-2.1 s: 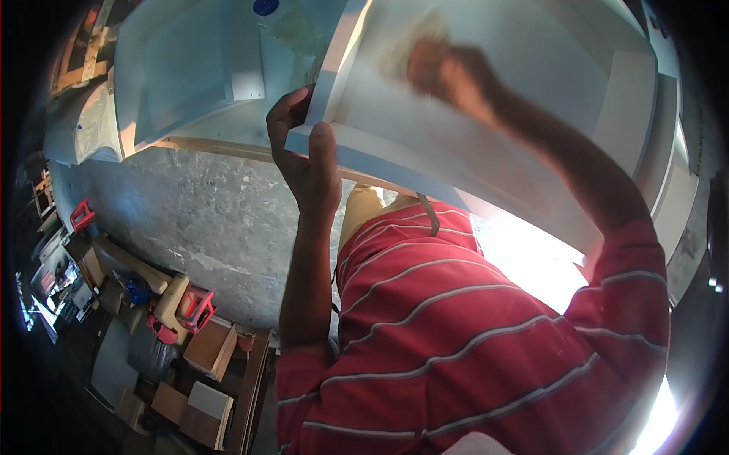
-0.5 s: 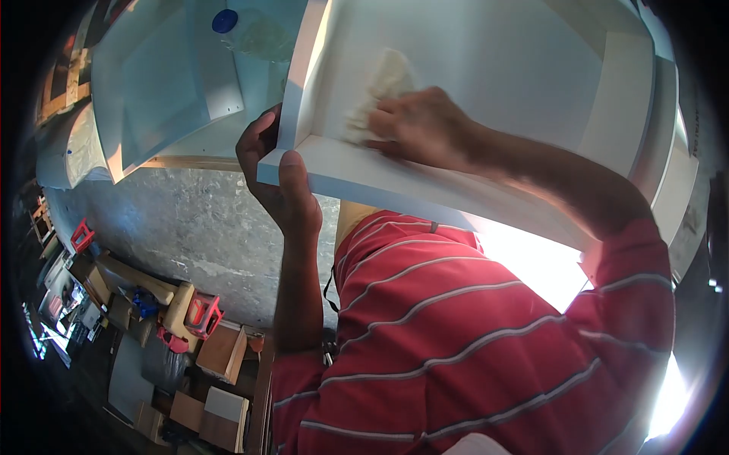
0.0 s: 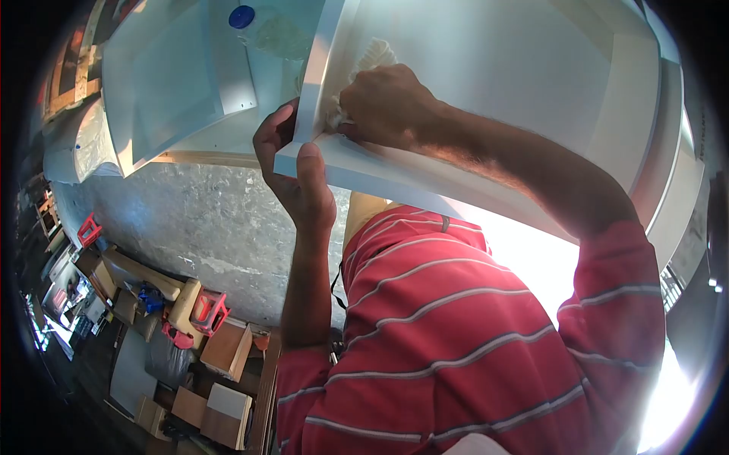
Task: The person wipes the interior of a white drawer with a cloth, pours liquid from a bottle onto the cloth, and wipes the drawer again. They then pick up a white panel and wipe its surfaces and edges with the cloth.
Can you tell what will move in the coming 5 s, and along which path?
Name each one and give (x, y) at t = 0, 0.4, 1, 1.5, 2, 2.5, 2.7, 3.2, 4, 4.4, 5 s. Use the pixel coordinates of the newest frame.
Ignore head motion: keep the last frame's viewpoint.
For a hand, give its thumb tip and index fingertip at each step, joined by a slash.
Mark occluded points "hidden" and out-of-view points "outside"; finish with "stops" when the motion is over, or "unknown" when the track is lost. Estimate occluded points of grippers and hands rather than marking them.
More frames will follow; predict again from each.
off-white wiping cloth: (362, 77) (352, 73) (381, 80) (350, 68) (356, 72) (464, 5) (403, 62) (350, 67) (379, 36) outside outside
right hand: (358, 122)/(372, 111) (350, 123)/(358, 108) (363, 129)/(379, 113) (347, 122)/(355, 104) (347, 112)/(363, 92) (429, 44)/(459, 42) (393, 85)/(415, 66) (342, 113)/(348, 56) (394, 65)/(372, 33) outside (400, 13)/outside

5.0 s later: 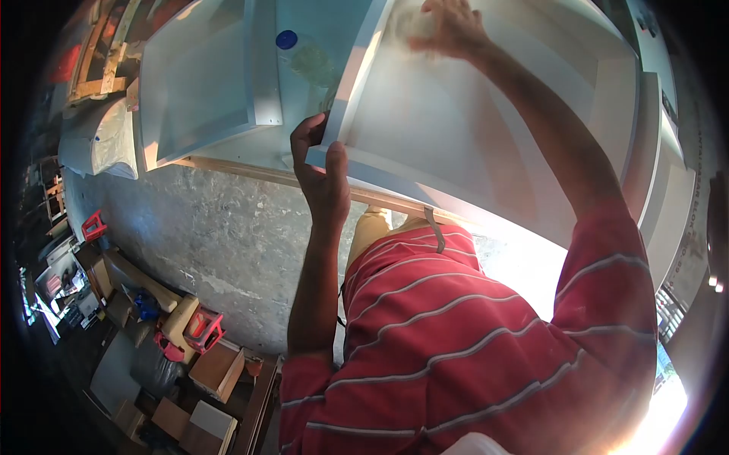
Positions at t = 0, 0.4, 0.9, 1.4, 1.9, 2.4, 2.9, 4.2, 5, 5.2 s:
off-white wiping cloth: (415, 27) (418, 22) (423, 21) (419, 93) (439, 68) (389, 79) (414, 64) hidden (395, 49) (393, 51)
left hand: (338, 140)/(322, 114) (338, 139)/(321, 113) (340, 141)/(322, 113) (338, 141)/(323, 112) (343, 140)/(324, 115) (346, 130)/(320, 111) (357, 117)/(331, 98) (304, 254)/(291, 238) (339, 134)/(315, 120) (341, 136)/(331, 123)
right hand: (413, 51)/(424, 19) (414, 44)/(429, 11) (422, 38)/(431, 7) (426, 115)/(420, 75) (438, 98)/(434, 57) (396, 98)/(381, 60) (417, 91)/(399, 60) unknown

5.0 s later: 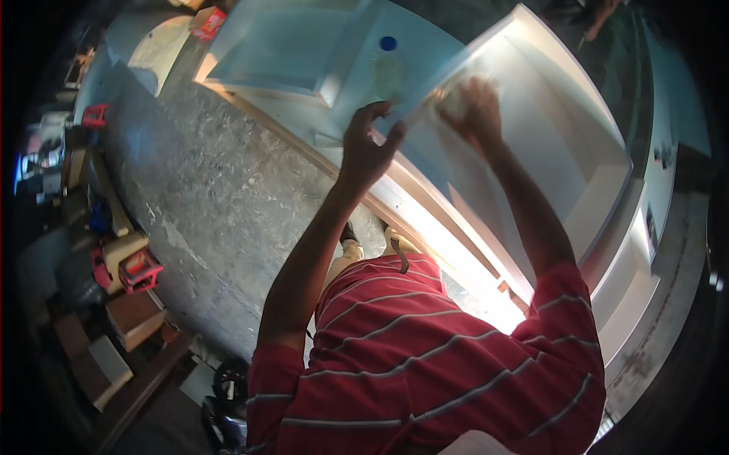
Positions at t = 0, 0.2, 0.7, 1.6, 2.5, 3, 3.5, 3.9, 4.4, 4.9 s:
off-white wiping cloth: (456, 93) (455, 93) (462, 87) (501, 54) (555, 109) (497, 95) (465, 134) (456, 117) (442, 118) (451, 120)
right hand: (444, 107)/(460, 84) (435, 108)/(452, 84) (450, 109)/(448, 94) (494, 58)/(497, 46) (553, 99)/(557, 98) (477, 109)/(482, 94) (465, 154)/(469, 133) (442, 146)/(448, 122) (416, 153)/(404, 141) (421, 143)/(409, 131)

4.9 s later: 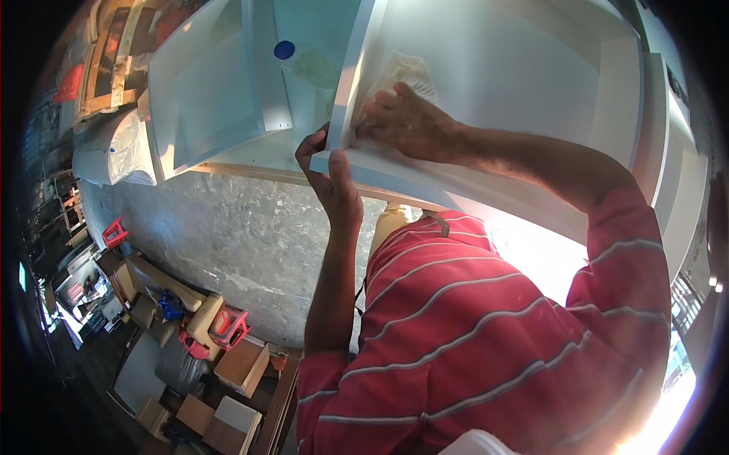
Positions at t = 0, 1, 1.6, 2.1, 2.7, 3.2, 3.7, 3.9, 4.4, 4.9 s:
off-white wiping cloth: (401, 86) (404, 83) (396, 96) (404, 92) (401, 95) (413, 95) (397, 91) (386, 95) (404, 101) (409, 71)
right hand: (384, 132)/(363, 127) (389, 117)/(362, 117) (383, 128)/(358, 127) (392, 139)/(370, 142) (410, 138)/(388, 141) (422, 139)/(401, 142) (400, 137)/(377, 140) (407, 139)/(386, 144) (428, 138)/(401, 148) (410, 90)/(387, 70)

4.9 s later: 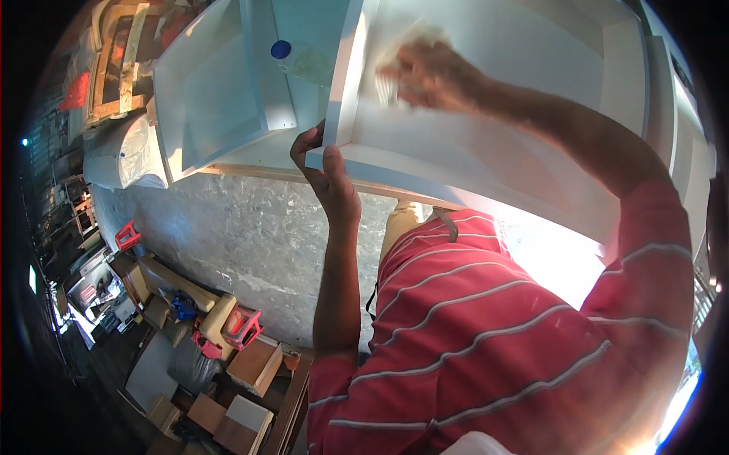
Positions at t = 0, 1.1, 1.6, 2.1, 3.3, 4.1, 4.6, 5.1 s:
off-white wiping cloth: (406, 64) (416, 72) (414, 83) (430, 62) (440, 65) outside (472, 4) (498, 29)
right hand: (408, 83)/(383, 65) (412, 73)/(395, 64) (405, 91)/(374, 78) (402, 76)/(389, 35) (431, 83)/(404, 69) outside (457, 6)/outside (480, 58)/(459, 40)

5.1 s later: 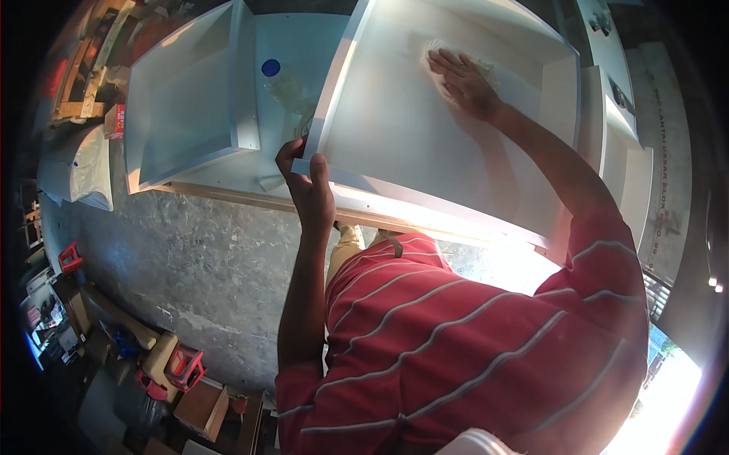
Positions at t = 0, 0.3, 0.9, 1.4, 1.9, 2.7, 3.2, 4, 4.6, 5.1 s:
off-white wiping cloth: (453, 71) (415, 110) (386, 133) (370, 115) (342, 154) (307, 159) (314, 141) (384, 127) (434, 101) (439, 82)
left hand: (317, 150)/(297, 136) (316, 152)/(299, 136) (315, 154)/(298, 138) (313, 154)/(296, 140) (313, 153)/(293, 142) (288, 162)/(286, 146) (277, 164)/(286, 139) (294, 157)/(292, 140) (296, 158)/(292, 141) (300, 157)/(297, 141)
right hand: (436, 94)/(420, 79) (418, 135)/(396, 127) (388, 158)/(369, 157) (356, 144)/(340, 141) (347, 151)/(327, 151) (323, 146)/(314, 145) (330, 151)/(321, 147) (364, 160)/(351, 159) (419, 101)/(411, 97) (423, 84)/(423, 72)

